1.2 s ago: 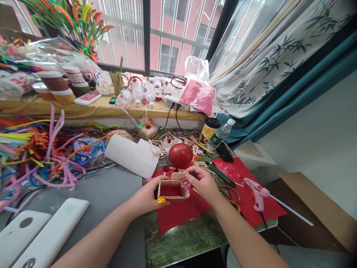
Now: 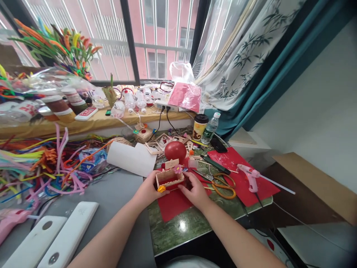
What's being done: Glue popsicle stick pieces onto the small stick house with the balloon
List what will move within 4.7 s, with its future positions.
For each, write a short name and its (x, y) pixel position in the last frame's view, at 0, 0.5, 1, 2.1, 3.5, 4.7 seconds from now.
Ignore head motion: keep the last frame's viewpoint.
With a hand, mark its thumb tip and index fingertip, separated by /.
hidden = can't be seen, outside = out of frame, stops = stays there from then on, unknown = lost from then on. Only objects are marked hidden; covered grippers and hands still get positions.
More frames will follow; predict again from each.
small flat popsicle stick panel: (172, 164) (172, 167) (172, 166) (193, 167) (185, 167) (182, 165)
left hand: (170, 192)/(165, 174) (168, 194)/(165, 173) (167, 195)/(165, 172) (168, 188)/(167, 173) (167, 183)/(167, 172) (166, 185)/(166, 171)
right hand: (180, 185)/(181, 173) (187, 182)/(186, 175) (189, 176)/(186, 176) (194, 171)/(194, 169) (185, 168)/(185, 169) (181, 168)/(182, 167)

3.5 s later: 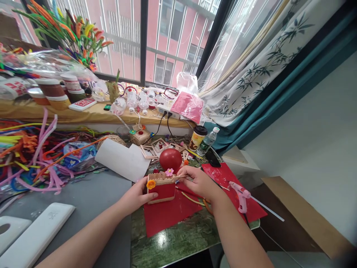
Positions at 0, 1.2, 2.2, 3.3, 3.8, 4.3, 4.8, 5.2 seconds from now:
small flat popsicle stick panel: (181, 177) (177, 175) (172, 175) (179, 177) (181, 181) (182, 184) (179, 185) (177, 186)
left hand: (158, 193)/(159, 180) (158, 194)/(159, 178) (158, 196)/(159, 178) (166, 187)/(169, 186) (166, 187)/(168, 188) (166, 189)/(168, 188) stops
right hand: (181, 179)/(180, 180) (177, 178)/(178, 177) (173, 178)/(170, 174) (180, 180)/(178, 172) (181, 184)/(181, 179) (184, 189)/(179, 186) (182, 188)/(174, 185) (180, 191)/(174, 188)

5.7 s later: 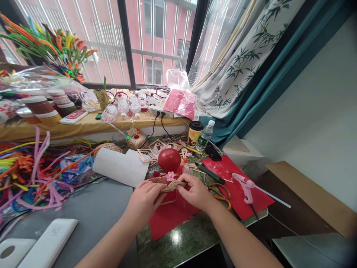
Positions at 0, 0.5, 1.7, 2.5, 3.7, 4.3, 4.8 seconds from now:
small flat popsicle stick panel: (177, 184) (178, 186) (178, 185) (180, 185) (180, 185) (179, 188) (181, 201)
left hand: (165, 192)/(166, 189) (166, 193)/(168, 191) (164, 193)/(167, 190) (165, 193)/(167, 190) (165, 193)/(168, 193) (166, 196)/(169, 186) (157, 204)/(162, 182)
right hand: (178, 187)/(176, 187) (181, 189)/(182, 190) (179, 186)/(180, 190) (179, 186)/(179, 189) (180, 190)/(179, 191) (183, 184)/(181, 183) (185, 215)/(182, 196)

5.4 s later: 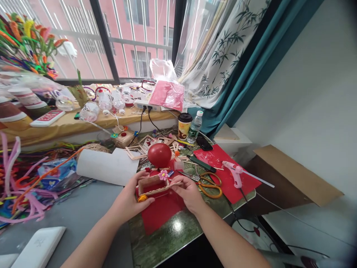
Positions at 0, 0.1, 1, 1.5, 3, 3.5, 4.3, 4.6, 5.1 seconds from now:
cardboard box with orange and pink flowers: (153, 186) (154, 186) (148, 177) (148, 181) (152, 192) (154, 192) (157, 193) (157, 194) (156, 199)
small flat popsicle stick panel: (169, 186) (170, 183) (167, 173) (168, 172) (168, 167) (171, 174) (174, 177) (168, 177) (170, 182)
left hand: (151, 195)/(146, 172) (153, 197)/(143, 169) (147, 187)/(137, 167) (144, 185)/(136, 168) (143, 201)/(149, 184) (143, 202)/(152, 196) (147, 207)/(148, 187) (148, 208)/(149, 188) (147, 207)/(151, 189)
right hand: (172, 187)/(174, 185) (173, 182)/(175, 180) (164, 186)/(163, 177) (171, 181)/(174, 169) (167, 168)/(171, 166) (170, 176)/(171, 172) (172, 179)/(175, 176) (167, 181)/(168, 178) (168, 186)/(168, 183)

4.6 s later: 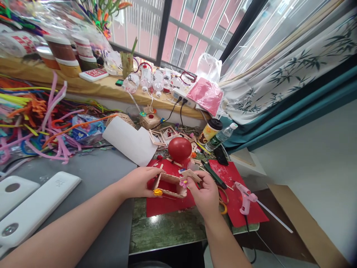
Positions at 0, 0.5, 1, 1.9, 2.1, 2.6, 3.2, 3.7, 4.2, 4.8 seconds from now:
cardboard box with orange and pink flowers: (171, 185) (171, 190) (171, 189) (171, 189) (171, 188) (171, 187) (171, 182) (170, 181) (160, 163) (170, 175)
small flat popsicle stick panel: (191, 175) (192, 180) (194, 182) (191, 181) (192, 183) (190, 190) (184, 169) (183, 167) (171, 145) (180, 154)
left hand: (159, 194)/(164, 176) (160, 193)/(169, 179) (160, 191)/(172, 182) (161, 190)/(173, 185) (162, 190)/(173, 185) (161, 187)/(172, 179) (160, 188)/(164, 168) (160, 188)/(163, 167) (153, 167)/(150, 151) (163, 180)/(159, 162)
right hand: (189, 178)/(190, 175) (189, 183)/(190, 180) (191, 185)/(190, 182) (189, 184)/(187, 182) (189, 185)/(187, 184) (189, 191)/(188, 191) (192, 168)/(189, 167) (199, 171)/(195, 174) (185, 180)/(183, 177) (178, 207)/(172, 199)

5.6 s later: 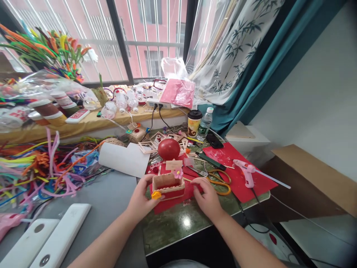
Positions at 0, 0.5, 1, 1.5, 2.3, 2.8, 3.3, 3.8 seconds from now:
cardboard box with orange and pink flowers: (168, 187) (168, 185) (170, 198) (169, 198) (165, 184) (166, 187) stops
small flat popsicle stick panel: (174, 165) (175, 166) (175, 167) (176, 169) (189, 175) (184, 183) (183, 182) (179, 186)
left hand: (161, 192)/(156, 176) (160, 194)/(156, 176) (159, 205)/(158, 187) (157, 205)/(159, 191) (154, 201)/(163, 199) stops
right hand: (195, 186)/(191, 185) (187, 160)/(184, 158) (177, 168)/(179, 167) (178, 172)/(181, 170) (191, 176)/(194, 163) (188, 183)/(184, 179) (187, 183)/(183, 179) (186, 185)/(178, 184)

